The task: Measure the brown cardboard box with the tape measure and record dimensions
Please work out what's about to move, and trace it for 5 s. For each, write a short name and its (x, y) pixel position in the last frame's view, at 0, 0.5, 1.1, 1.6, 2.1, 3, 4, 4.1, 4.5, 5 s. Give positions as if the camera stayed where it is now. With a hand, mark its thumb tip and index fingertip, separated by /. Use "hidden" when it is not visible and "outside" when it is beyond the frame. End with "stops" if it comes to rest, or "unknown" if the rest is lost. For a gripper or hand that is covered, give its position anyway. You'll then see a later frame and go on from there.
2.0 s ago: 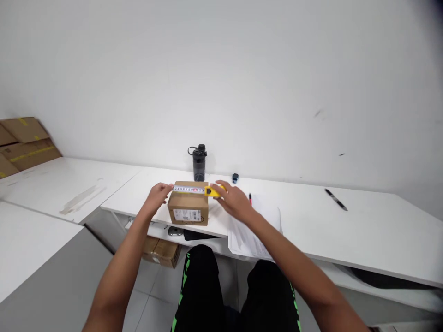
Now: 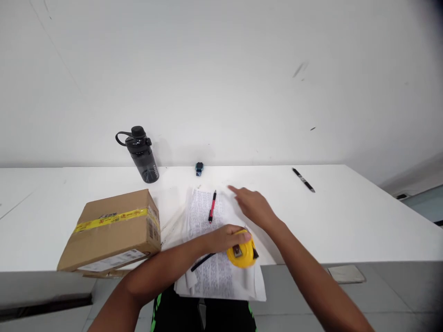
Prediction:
red and black pen: (213, 207) (248, 213) (243, 211) (245, 211) (246, 209) hidden (249, 209) (249, 209) (257, 204) (253, 204)
right hand: (240, 199)/(230, 191) (231, 203)/(228, 215) (223, 209)/(230, 219) stops

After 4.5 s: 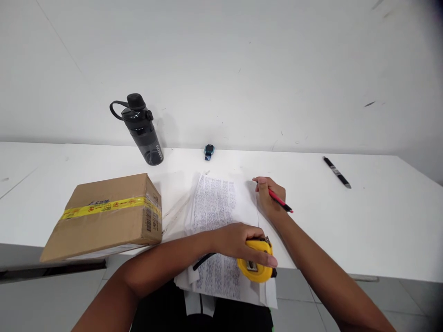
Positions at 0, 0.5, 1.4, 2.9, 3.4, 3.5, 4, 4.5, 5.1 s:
yellow tape measure: (256, 260) (255, 260) (255, 260) outside outside outside outside (177, 192) (162, 211)
red and black pen: (275, 196) (268, 195) (258, 196) (264, 196) (206, 209) stops
left hand: (277, 269)/(262, 253) (277, 269)/(262, 254) (278, 271)/(262, 255) outside unknown
right hand: (260, 179)/(251, 183) (255, 179)/(248, 181) (252, 185)/(251, 180) (269, 207)/(265, 194) outside unknown

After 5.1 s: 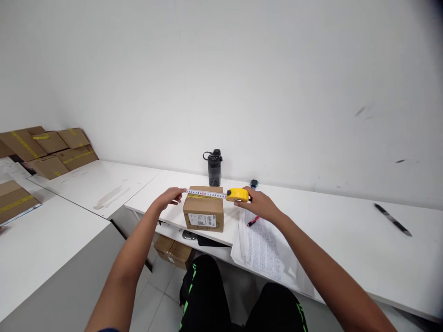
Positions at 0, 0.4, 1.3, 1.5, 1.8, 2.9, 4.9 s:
yellow tape measure: (238, 195) (207, 235) (199, 217) (201, 230) (232, 261) (236, 246) hidden
left hand: (186, 189)/(182, 196) (207, 179)/(204, 183) (210, 182)/(205, 189) (205, 175)/(205, 183) (236, 225)/(229, 234) (197, 233)/(199, 234) (169, 182)/(186, 187)
right hand: (237, 204)/(239, 196) (194, 245)/(210, 220) (191, 223)/(204, 205) (202, 235)/(203, 214) (222, 260)/(244, 240) (222, 253)/(224, 238) unknown

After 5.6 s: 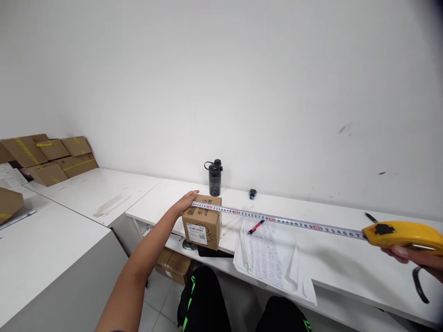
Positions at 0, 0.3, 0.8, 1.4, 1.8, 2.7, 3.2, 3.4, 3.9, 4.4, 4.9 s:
yellow tape measure: hidden (375, 245) (280, 223) (231, 206) (217, 220) (241, 248) (260, 204) (260, 209) (257, 205) stops
red and black pen: (256, 227) (256, 227) (256, 227) (256, 227) (256, 227) (256, 227) (303, 232) (300, 229) (297, 226) (297, 223) (297, 220)
left hand: (198, 192)/(200, 192) (200, 193)/(201, 193) (199, 192)/(201, 193) (198, 193)/(199, 194) (197, 189)/(198, 191) (251, 258)/(243, 236) (266, 207)/(264, 200) (268, 213)/(267, 207) (264, 206)/(261, 200) stops

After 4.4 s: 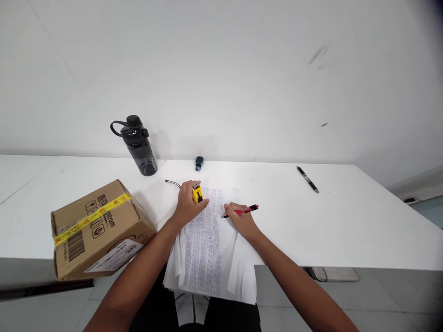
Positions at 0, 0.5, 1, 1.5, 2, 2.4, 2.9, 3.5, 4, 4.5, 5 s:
yellow tape measure: (197, 194) (198, 194) (200, 196) (198, 194) (194, 197) (168, 327) outside outside outside (91, 286) (177, 172)
red and black pen: (242, 211) (243, 210) (244, 208) (246, 208) (235, 204) (200, 247) stops
left hand: (205, 199)/(200, 183) (207, 197)/(202, 185) (207, 201)/(203, 185) (208, 197)/(200, 184) (203, 200)/(194, 187) outside/(166, 286) unknown
right hand: (225, 204)/(226, 217) (226, 204)/(229, 217) (228, 203)/(230, 216) (230, 203)/(235, 216) (228, 200)/(226, 195) outside/(189, 261) outside outside outside/(112, 313) (70, 320)/(104, 262) (184, 173)/(179, 167)

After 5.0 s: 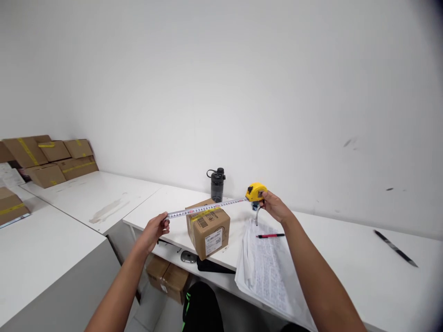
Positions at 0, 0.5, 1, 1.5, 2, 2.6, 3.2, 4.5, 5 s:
yellow tape measure: (257, 193) (225, 198) (225, 198) (202, 213) (237, 198) (236, 205) (229, 209) (259, 215) (248, 219)
left hand: (170, 213)/(169, 222) (194, 218)/(187, 218) (196, 216)/(189, 218) (194, 218)/(190, 220) (208, 221)/(195, 209) (186, 238)/(184, 229) (203, 228)/(189, 219) (196, 208)/(191, 216) (200, 213)/(202, 219)
right hand: (263, 192)/(257, 192) (231, 198)/(228, 199) (231, 197)/(229, 202) (209, 213)/(205, 205) (244, 200)/(235, 203) (243, 206)/(239, 214) (232, 208)/(227, 210) (256, 225)/(258, 212) (246, 225)/(248, 210)

